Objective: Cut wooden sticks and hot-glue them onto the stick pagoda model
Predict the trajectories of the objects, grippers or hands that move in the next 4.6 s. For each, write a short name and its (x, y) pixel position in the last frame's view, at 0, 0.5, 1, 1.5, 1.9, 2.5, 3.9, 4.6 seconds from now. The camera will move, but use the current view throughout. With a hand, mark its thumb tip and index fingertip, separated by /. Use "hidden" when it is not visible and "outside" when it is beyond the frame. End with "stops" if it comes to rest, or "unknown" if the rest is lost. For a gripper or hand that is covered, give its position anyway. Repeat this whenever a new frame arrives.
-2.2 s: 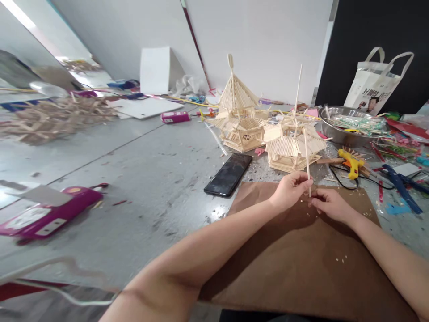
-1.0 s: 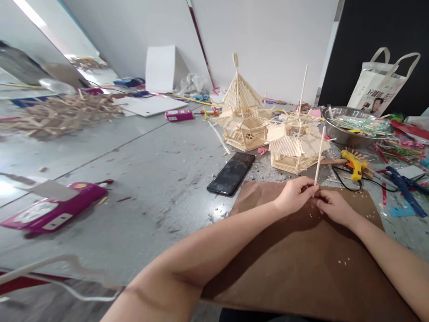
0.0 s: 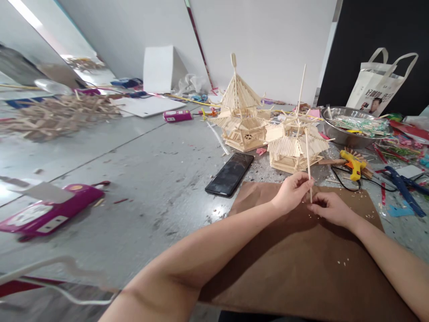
long wooden stick: (309, 166) (309, 166) (312, 172) (321, 171) (321, 169) (313, 163) (318, 165) (315, 177)
yellow hot glue gun: (354, 164) (354, 164) (354, 164) (354, 164) (358, 164) (373, 155) (375, 166) (367, 171)
left hand: (315, 181)/(312, 184) (317, 181)/(313, 183) (314, 180)/(313, 183) (314, 182)/(315, 186) (312, 181)/(312, 186) (308, 174)/(308, 182) (310, 176)/(311, 180) (305, 187)/(307, 183)
right hand: (308, 207)/(311, 211) (308, 207)/(310, 212) (349, 171)/(347, 173) (352, 169)/(357, 176) (356, 169)/(358, 174) (357, 166)/(360, 161) (370, 157)/(370, 161) (361, 169)/(370, 182)

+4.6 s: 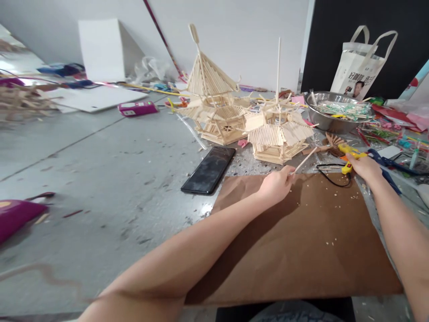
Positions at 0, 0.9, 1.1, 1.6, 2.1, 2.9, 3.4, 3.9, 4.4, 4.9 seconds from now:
long wooden stick: (300, 165) (295, 173) (287, 175) stops
short wooden stick: hidden hidden (305, 148) (284, 121) (295, 92) (267, 102) stops
yellow hot glue gun: (351, 156) (342, 168) stops
left hand: (292, 176)/(294, 172) (292, 180)/(287, 183) (290, 164)/(289, 162) (285, 128)/(286, 134) (250, 99)/(253, 106) (256, 102)/(259, 111) (252, 96)/(257, 112) (257, 106)/(260, 109) stops
right hand: (346, 154)/(354, 166) (312, 162)/(311, 165) (308, 146)/(307, 150) (279, 125)/(280, 116) (291, 95)/(289, 99) (276, 102)/(273, 101) (272, 101)/(272, 101) (272, 101)/(272, 101) (272, 102)/(272, 101) (272, 103)/(272, 97)

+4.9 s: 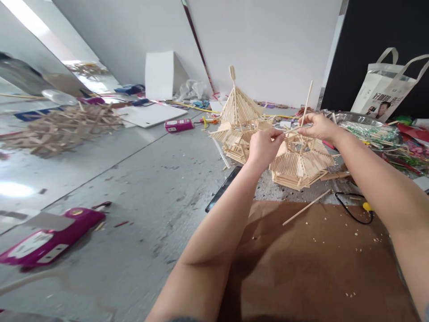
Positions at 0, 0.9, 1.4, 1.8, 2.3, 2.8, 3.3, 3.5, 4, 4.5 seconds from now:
stick pagoda with pointed roof: (239, 122) (239, 122) (239, 122) (239, 122) (239, 122) (235, 120) (230, 114) (231, 114) stops
left hand: (282, 135)/(284, 136) (282, 136)/(285, 137) (254, 135)/(251, 130) (251, 142)/(249, 139) (248, 146)/(249, 144) (242, 145)/(242, 143) (225, 132)/(231, 135) (227, 132)/(232, 133) (231, 132)/(236, 132) (232, 133)/(240, 133)
right hand: (297, 132)/(297, 125) (292, 133)/(289, 135) (293, 131)/(290, 133) (292, 132)/(290, 132) (292, 133)/(288, 134) stops

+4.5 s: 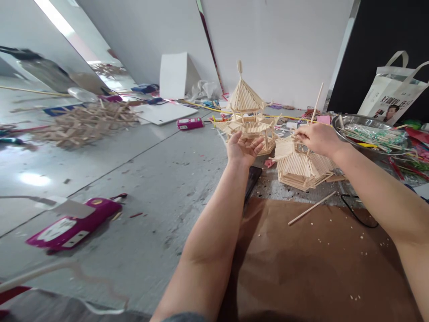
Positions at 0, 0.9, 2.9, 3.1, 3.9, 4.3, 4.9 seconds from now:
long wooden stick: (312, 207) (312, 207) (312, 207) (312, 207) (332, 183) (329, 180) (335, 183)
short wooden stick: (297, 134) (297, 136) (350, 191) (346, 198) (340, 210) (331, 212) (329, 212)
stick pagoda with pointed roof: (246, 115) (245, 111) hidden (260, 124) (261, 128) stops
right hand: (300, 136)/(295, 136) (298, 137)/(295, 137) (346, 191)/(343, 189) (342, 200)/(342, 196) (338, 209)/(337, 209) (329, 215)/(327, 215) (330, 216)/(321, 215)

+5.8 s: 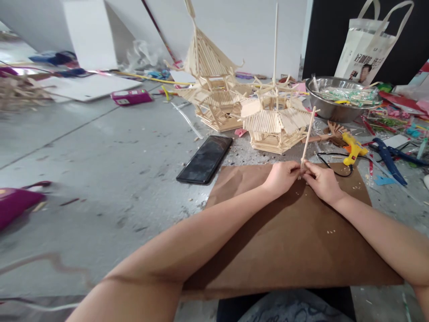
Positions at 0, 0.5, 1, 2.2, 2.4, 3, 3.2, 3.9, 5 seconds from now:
long wooden stick: (308, 141) (315, 146) (316, 146) (306, 142) (304, 139) (307, 141) (307, 136) (289, 115) (287, 118)
short wooden stick: (303, 169) (302, 173) (303, 169) (300, 171) (300, 171) (300, 172) (300, 168) (294, 156) (293, 156)
blue ratchet cutter: (389, 156) (389, 156) (389, 156) (389, 156) (381, 148) (404, 131) (398, 131) (351, 129) (337, 138)
left hand: (303, 170)/(303, 176) (303, 172)/(306, 174) (304, 172)/(304, 179) (302, 171)/(301, 178) (303, 170)/(301, 178) (303, 173)/(301, 180) (304, 170)/(302, 179) (300, 157)/(296, 167) (301, 158)/(298, 169)
right hand: (304, 175)/(297, 162) (305, 169)/(298, 166) (304, 168)/(300, 170) (357, 135)/(354, 136) (374, 152)/(384, 154) (396, 145)/(407, 134) unknown

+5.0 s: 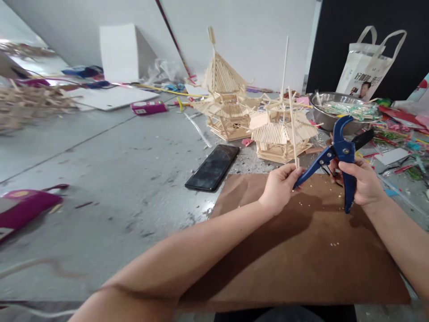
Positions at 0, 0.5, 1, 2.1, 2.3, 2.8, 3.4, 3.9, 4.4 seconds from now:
long wooden stick: (294, 131) (308, 137) (311, 131) (317, 153) (317, 150) (309, 124) (312, 147) (320, 154) (320, 155)
short wooden stick: (298, 166) (302, 169) (298, 164) (300, 177) (300, 176) (297, 164) (298, 174) (302, 181) (303, 181)
blue ratchet cutter: (340, 152) (340, 162) (331, 164) (324, 177) (325, 175) (320, 178) (326, 171) (326, 176) (325, 178)
left hand: (306, 169)/(302, 179) (309, 170)/(306, 183) (302, 164)/(301, 174) (308, 177)/(303, 187) (307, 176)/(301, 186) (303, 164)/(299, 173) (304, 174)/(300, 184) (310, 180)/(305, 188) (310, 181)/(307, 188)
right hand: (336, 165)/(337, 163) (333, 181)/(317, 164) (325, 178)/(325, 176) (323, 190)/(324, 192) (323, 188)/(323, 190) (322, 189)/(319, 185) (329, 184)/(325, 181) (330, 189)/(324, 186) (327, 192)/(322, 191)

